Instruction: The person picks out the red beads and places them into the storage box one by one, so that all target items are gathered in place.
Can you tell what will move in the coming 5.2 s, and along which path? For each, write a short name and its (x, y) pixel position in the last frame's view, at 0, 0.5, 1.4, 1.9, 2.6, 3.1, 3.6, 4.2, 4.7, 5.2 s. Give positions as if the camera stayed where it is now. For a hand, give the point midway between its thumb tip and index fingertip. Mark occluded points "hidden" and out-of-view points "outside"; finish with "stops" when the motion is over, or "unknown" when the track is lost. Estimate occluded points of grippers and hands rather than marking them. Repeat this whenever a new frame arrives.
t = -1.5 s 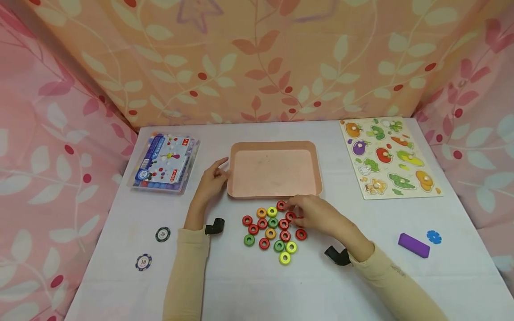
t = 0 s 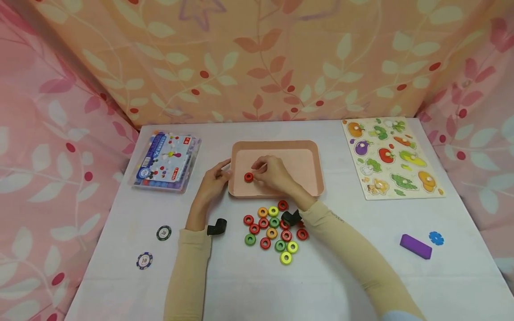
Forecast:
red ring bead: (249, 220) (249, 220) (246, 219) (247, 192) (256, 178) (251, 173) stops
red ring bead: (263, 223) (263, 223) (263, 223) (263, 223) (263, 223) (263, 223) (263, 223) (261, 216) (268, 182) (260, 180)
right hand: (252, 173) (253, 190) (244, 222) (247, 196) (259, 179) (257, 185) (259, 222) (259, 218) (266, 185) (263, 181)

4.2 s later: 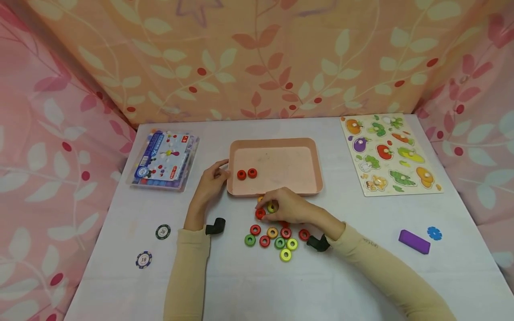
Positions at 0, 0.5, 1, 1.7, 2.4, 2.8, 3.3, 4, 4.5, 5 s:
red ring bead: (260, 214) (267, 180) (259, 177) (249, 181) stops
red ring bead: (284, 221) (284, 221) (284, 221) (284, 221) (283, 221) (278, 201) (265, 180) (253, 174) stops
right hand: (258, 216) (265, 183) (262, 179) (272, 194) (281, 224) (276, 205) (265, 181) (257, 177) (278, 194) (296, 221)

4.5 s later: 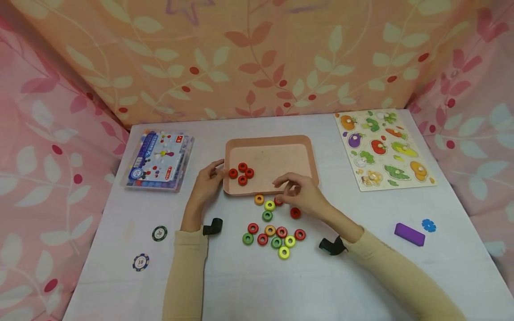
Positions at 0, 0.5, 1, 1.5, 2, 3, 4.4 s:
red ring bead: (296, 213) (295, 213) (290, 205) (276, 184) (268, 178) (249, 177) (249, 177)
red ring bead: (300, 235) (300, 235) (300, 235) (300, 235) (300, 235) (300, 235) (280, 179)
right hand: (275, 192) (293, 218) (288, 208) (274, 186) (264, 181) (279, 205) (278, 182)

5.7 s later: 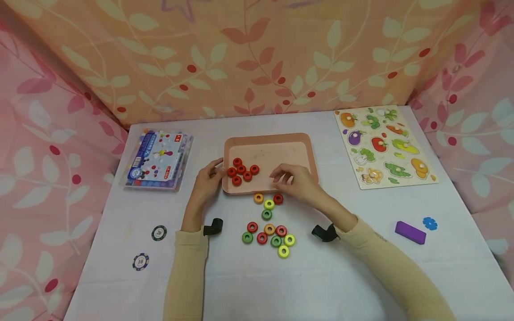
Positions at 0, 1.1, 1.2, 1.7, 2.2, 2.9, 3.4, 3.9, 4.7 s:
red ring bead: (278, 199) (280, 207) (278, 202) (275, 177) (267, 175) (256, 171) stops
red ring bead: (252, 227) (252, 227) (252, 227) (252, 227) (252, 227) (252, 227) (252, 227) (251, 226) (267, 177)
right hand: (272, 183) (280, 211) (278, 205) (274, 180) (268, 176) (265, 185) (261, 221) (249, 229) (265, 180)

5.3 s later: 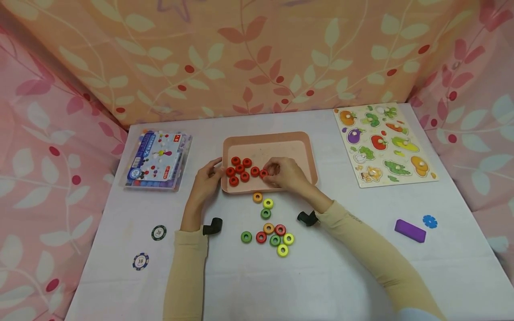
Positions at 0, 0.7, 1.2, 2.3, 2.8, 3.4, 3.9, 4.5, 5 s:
red ring bead: (264, 173) (254, 176) stops
red ring bead: (280, 229) (280, 229) (280, 229) (272, 197) (270, 176) (263, 172) (258, 169) stops
red ring bead: (261, 237) (261, 237) (261, 237) (261, 237) (261, 237) (261, 237) (261, 237) (261, 237) (268, 191)
right hand: (263, 175) (263, 191) (280, 231) (269, 201) (268, 177) (264, 173) (261, 193) (258, 242) (266, 195)

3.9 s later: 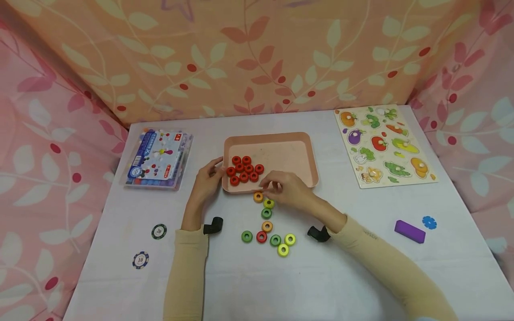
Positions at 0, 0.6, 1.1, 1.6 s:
red ring bead: (262, 236) (262, 236) (269, 190) (277, 171)
right hand: (262, 192) (259, 241) (267, 195) (276, 174)

